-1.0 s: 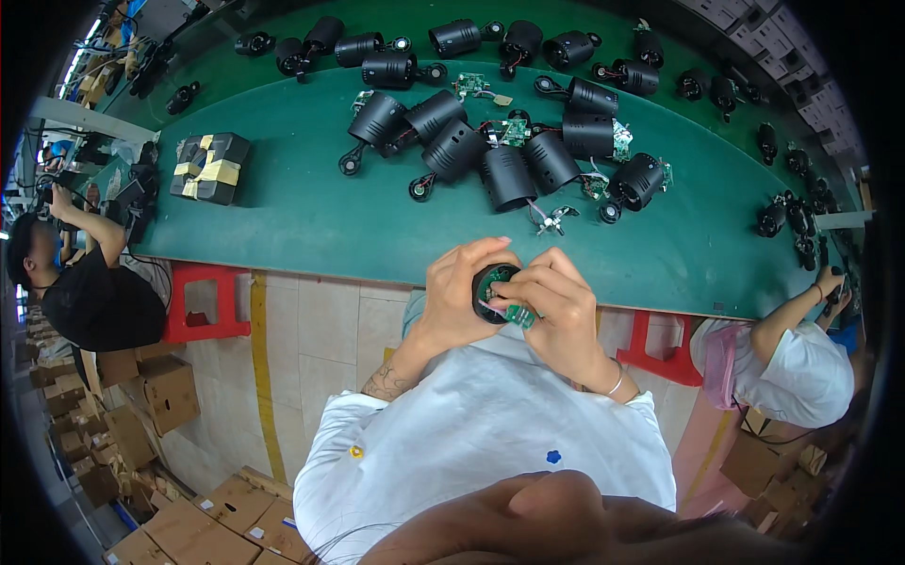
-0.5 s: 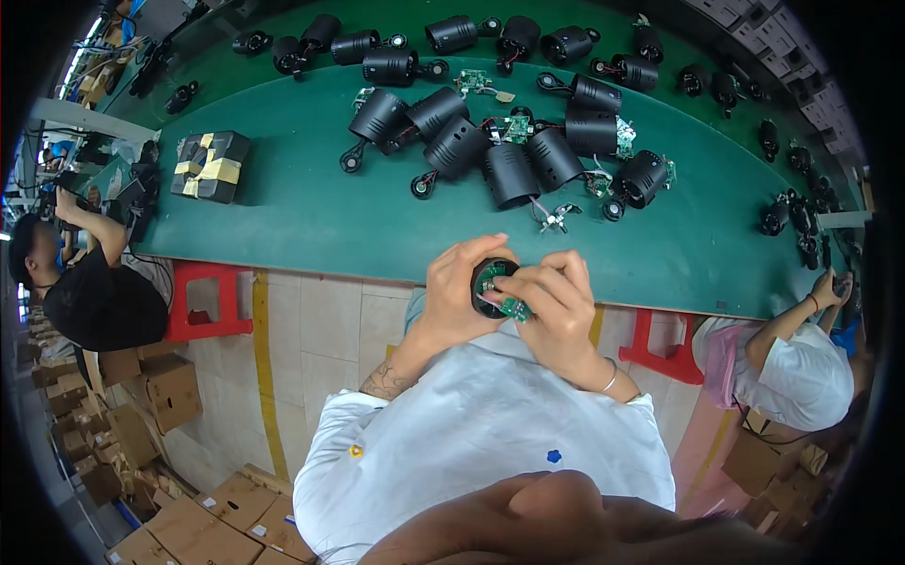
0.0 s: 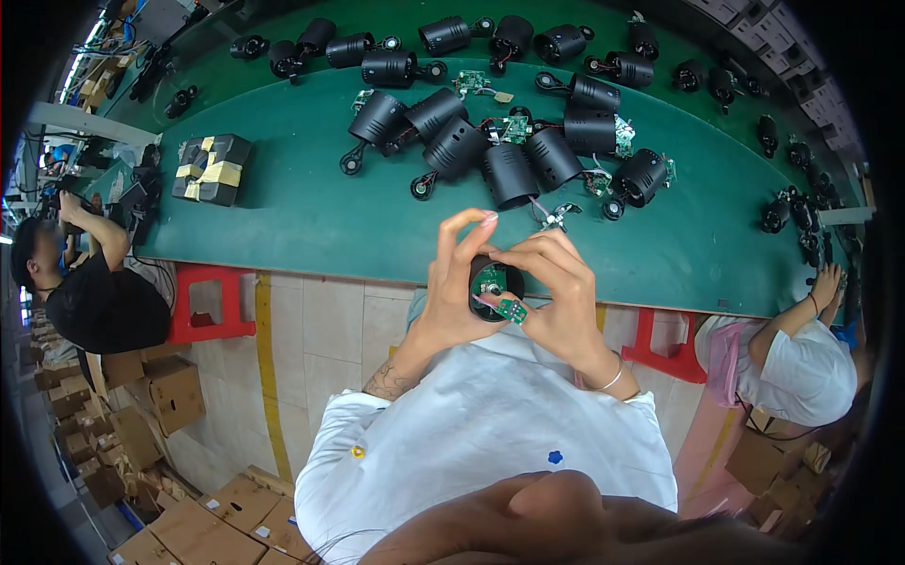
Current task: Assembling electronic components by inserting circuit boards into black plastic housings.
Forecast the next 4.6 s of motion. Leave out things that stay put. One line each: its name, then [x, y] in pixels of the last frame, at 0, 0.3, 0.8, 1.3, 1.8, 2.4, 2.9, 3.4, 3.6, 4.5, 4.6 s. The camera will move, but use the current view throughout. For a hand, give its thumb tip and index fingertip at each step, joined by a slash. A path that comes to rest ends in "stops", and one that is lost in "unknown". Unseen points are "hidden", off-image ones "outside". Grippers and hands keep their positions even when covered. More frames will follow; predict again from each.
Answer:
black cylindrical housing with circuit board: [495, 288] [495, 288] [500, 290] [506, 278] [495, 291] [507, 294] [503, 289] [499, 286] [501, 285] [716, 104] [698, 93]
left hand: [517, 286]/[494, 217] [513, 285]/[505, 222] [529, 282]/[480, 210] [523, 290]/[504, 226] [528, 302]/[504, 257] [523, 290]/[510, 266] [521, 283]/[504, 261] [520, 289]/[503, 257] [523, 293]/[500, 257] [486, 235]/[471, 220] [477, 238]/[463, 224]
right hand: [502, 296]/[496, 258] [498, 293]/[491, 257] [498, 303]/[498, 260] [516, 288]/[529, 269] [508, 296]/[517, 286] [501, 307]/[508, 301] [486, 300]/[508, 267] [486, 305]/[507, 247] [490, 312]/[510, 244] [669, 78]/[676, 61] [619, 36]/[616, 11]

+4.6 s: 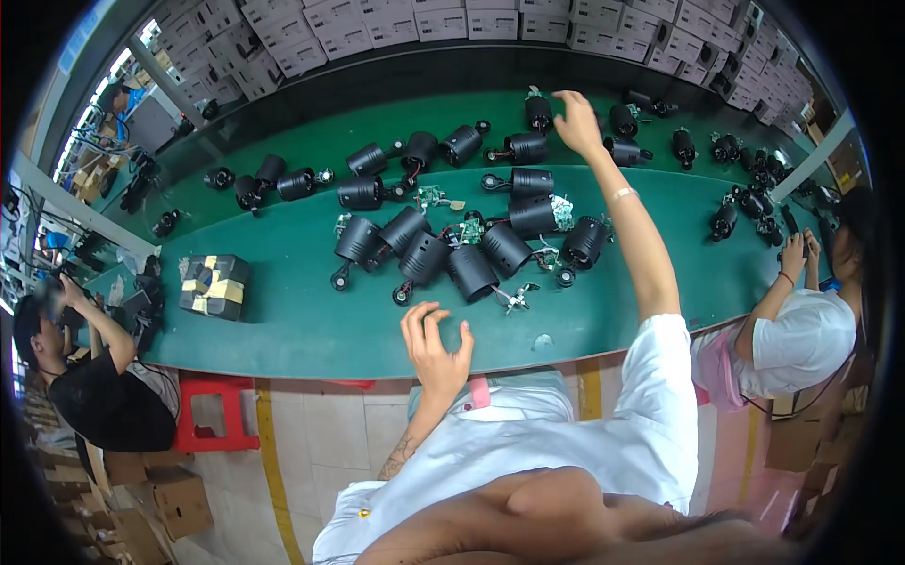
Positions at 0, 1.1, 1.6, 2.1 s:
black cylindrical housing with circuit board: [537, 112] [473, 371] [480, 411] [475, 405]
left hand: [463, 327]/[449, 316] [502, 395]/[474, 323] [491, 456]/[502, 375] [477, 449]/[484, 350]
right hand: [562, 118]/[556, 95] [511, 338]/[504, 298] [510, 332]/[497, 321] [509, 331]/[512, 331]

